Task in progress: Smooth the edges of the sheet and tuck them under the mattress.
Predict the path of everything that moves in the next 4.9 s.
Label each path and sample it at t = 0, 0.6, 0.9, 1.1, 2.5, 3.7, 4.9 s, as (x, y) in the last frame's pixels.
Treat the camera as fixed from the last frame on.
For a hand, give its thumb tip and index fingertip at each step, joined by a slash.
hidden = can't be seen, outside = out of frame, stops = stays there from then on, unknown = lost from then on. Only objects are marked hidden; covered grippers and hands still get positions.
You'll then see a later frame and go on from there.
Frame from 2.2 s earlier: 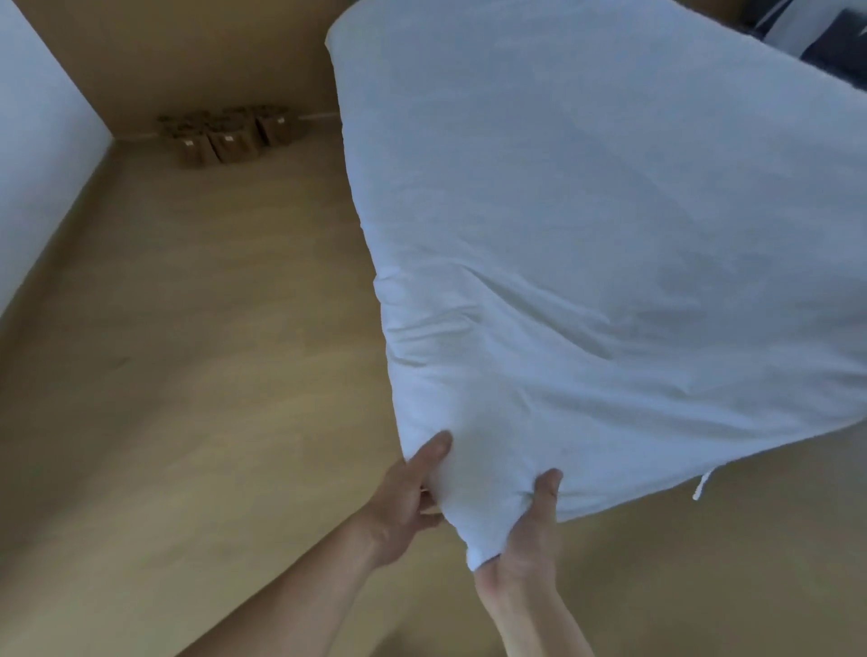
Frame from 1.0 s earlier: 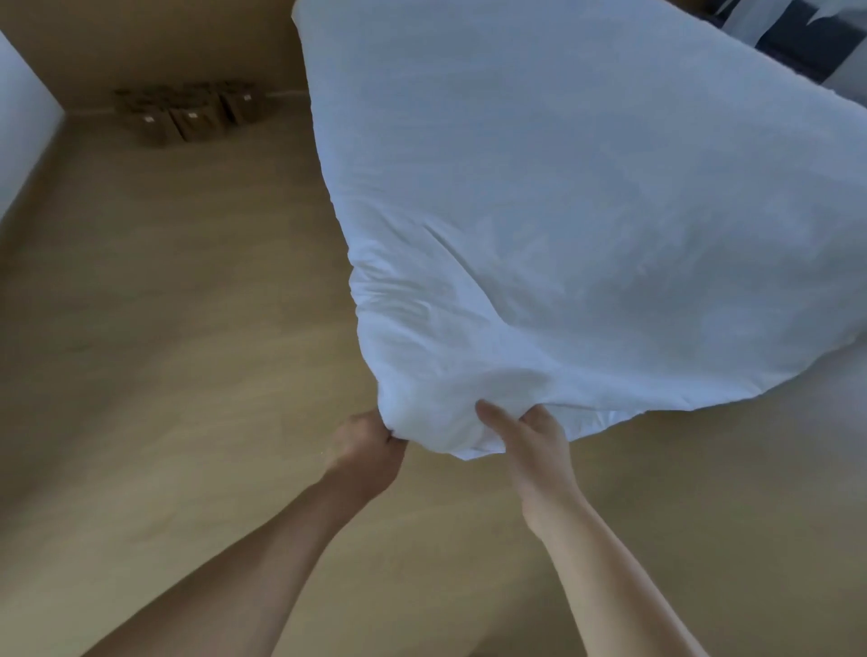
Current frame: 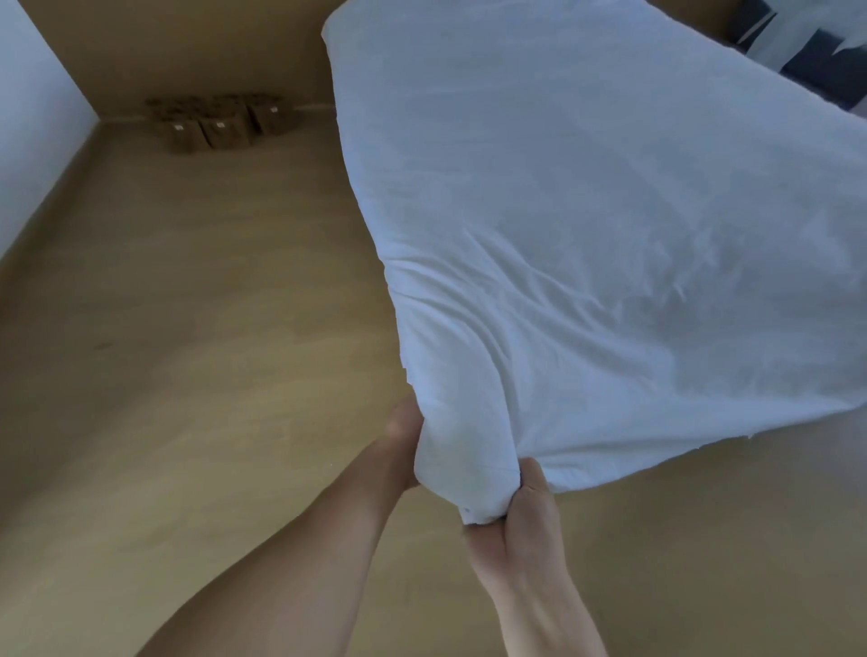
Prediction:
white duvet sheet: (576, 237) (550, 242) (523, 229) (506, 222) (433, 214) (450, 213) (372, 149)
left hand: (441, 383)/(466, 393) (387, 451)/(399, 471) (395, 453)/(390, 477) (396, 447)/(392, 473) (275, 330)/(279, 343) (361, 228)/(367, 226) (305, 171)/(314, 184)
right hand: (481, 487)/(515, 490) (518, 488)/(524, 478) (474, 454)/(547, 454) (381, 403)/(436, 364) (371, 336)/(412, 323) (348, 286)/(353, 293) (298, 220)/(310, 219)

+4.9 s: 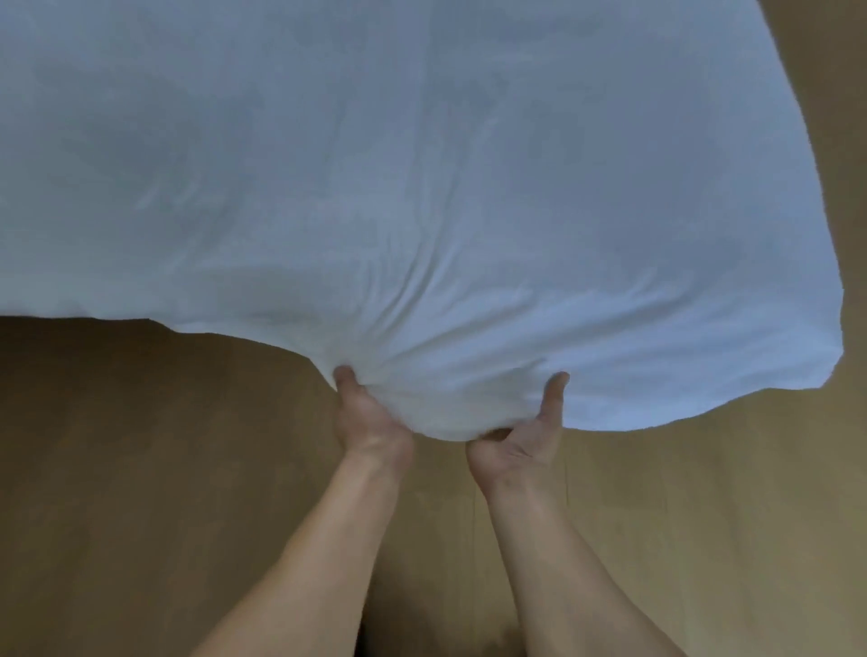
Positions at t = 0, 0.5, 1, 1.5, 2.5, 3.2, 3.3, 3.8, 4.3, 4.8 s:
white duvet sheet: (447, 183) (348, 177) (247, 187) (195, 200) (6, 204) outside outside outside outside outside
left hand: (353, 357)/(377, 351) (235, 292)/(255, 285) (185, 385)/(213, 372) (110, 351)/(128, 337) outside outside outside outside outside outside
right hand: (554, 365)/(515, 355) (478, 374)/(459, 371) (318, 356)/(302, 359) (316, 385)/(306, 394) (166, 394)/(165, 408) (66, 386)/(48, 390) (70, 394)/(72, 405) outside outside outside

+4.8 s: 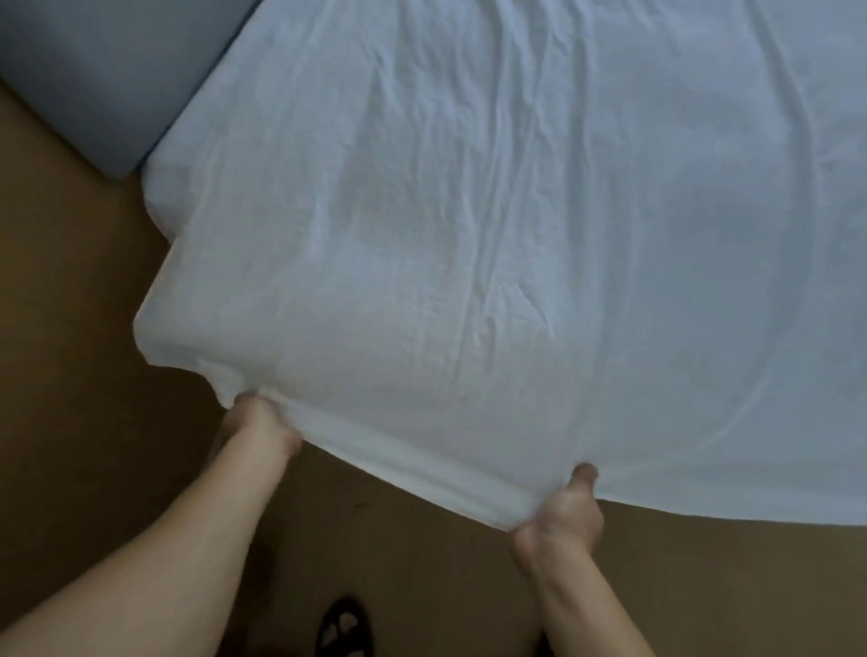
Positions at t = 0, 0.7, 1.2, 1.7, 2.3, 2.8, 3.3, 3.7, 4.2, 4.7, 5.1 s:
white duvet sheet: (542, 251) (462, 213) (455, 239) (582, 190) outside outside outside outside outside outside outside
left hand: (262, 393)/(268, 395) (229, 414)/(246, 389) (221, 390)/(223, 385) (299, 392)/(298, 401) outside outside/(821, 154) outside outside outside outside outside
right hand: (578, 455)/(546, 457) (483, 424)/(451, 434) (467, 431)/(445, 446) (542, 504)/(535, 498) outside outside outside outside outside outside outside

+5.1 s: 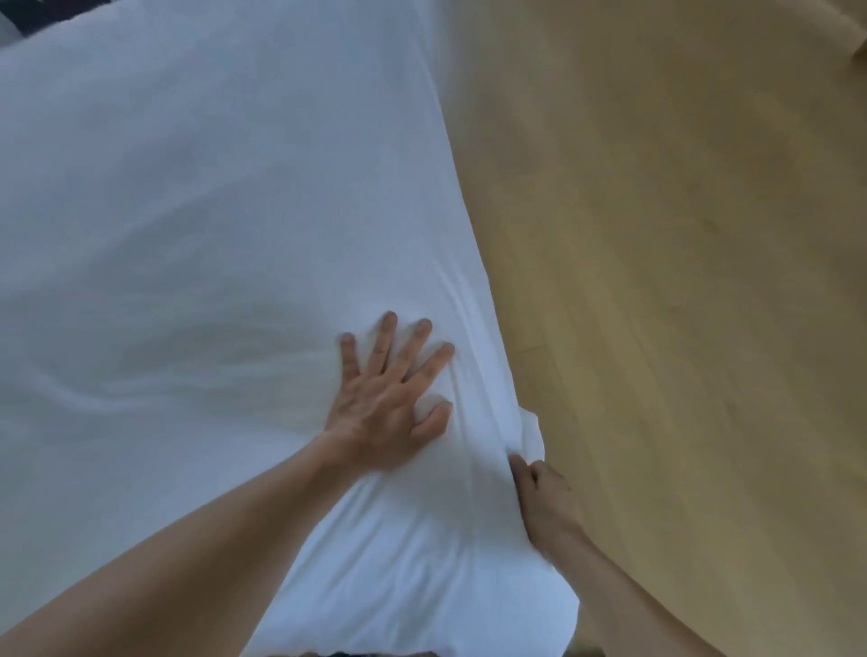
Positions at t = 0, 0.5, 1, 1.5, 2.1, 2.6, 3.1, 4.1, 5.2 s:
white duvet sheet: (244, 312) (260, 300) (210, 182) (235, 38) (250, 18) outside outside outside outside
left hand: (444, 402)/(444, 339) (459, 386)/(452, 333) (404, 236)/(385, 198) (384, 116)/(361, 100) (371, 31)/(357, 20) (378, 17)/(361, 7) outside outside outside
right hand: (514, 453)/(519, 495) (510, 431)/(503, 467) (430, 256)/(449, 272) (435, 150)/(453, 178) (415, 77)/(431, 110) (442, 67)/(443, 87) (406, 7)/(412, 54) outside/(417, 7) outside

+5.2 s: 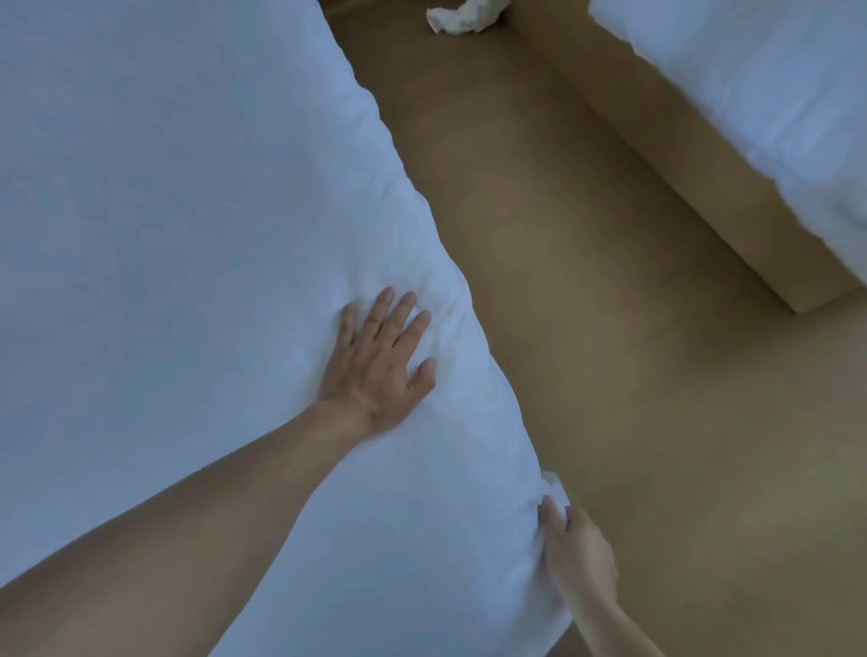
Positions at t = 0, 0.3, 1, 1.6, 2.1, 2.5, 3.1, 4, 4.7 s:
white duvet sheet: (230, 339) (197, 293) (193, 250) (173, 196) (177, 94) (189, 48) (180, 14) outside outside
left hand: (430, 356)/(420, 309) (414, 332)/(396, 295) (369, 243)/(342, 223) (306, 151)/(282, 141) (292, 71)/(272, 73) (293, 37)/(273, 39) outside outside outside
right hand: (556, 491)/(550, 529) (450, 317)/(451, 345) (401, 206)/(412, 236) (355, 125)/(361, 172) (383, 102)/(385, 143) (360, 55)/(369, 79) outside/(339, 23) outside outside

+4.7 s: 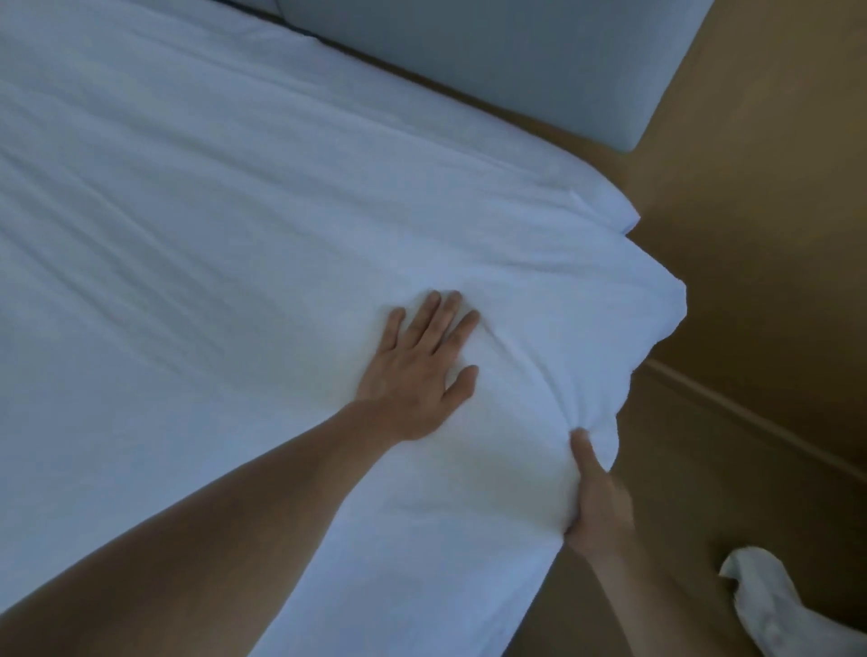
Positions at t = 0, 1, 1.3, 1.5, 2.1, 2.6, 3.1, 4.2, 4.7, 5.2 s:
white duvet sheet: (291, 325) (198, 350) outside hidden outside outside outside outside stops
left hand: (471, 365)/(468, 308) (493, 333)/(450, 300) (383, 273)/(440, 311) outside/(82, 504) outside outside outside unknown
right hand: (566, 430)/(555, 451) (614, 296)/(594, 278) (523, 416)/(464, 335) outside outside outside/(387, 635) outside/(340, 577) unknown

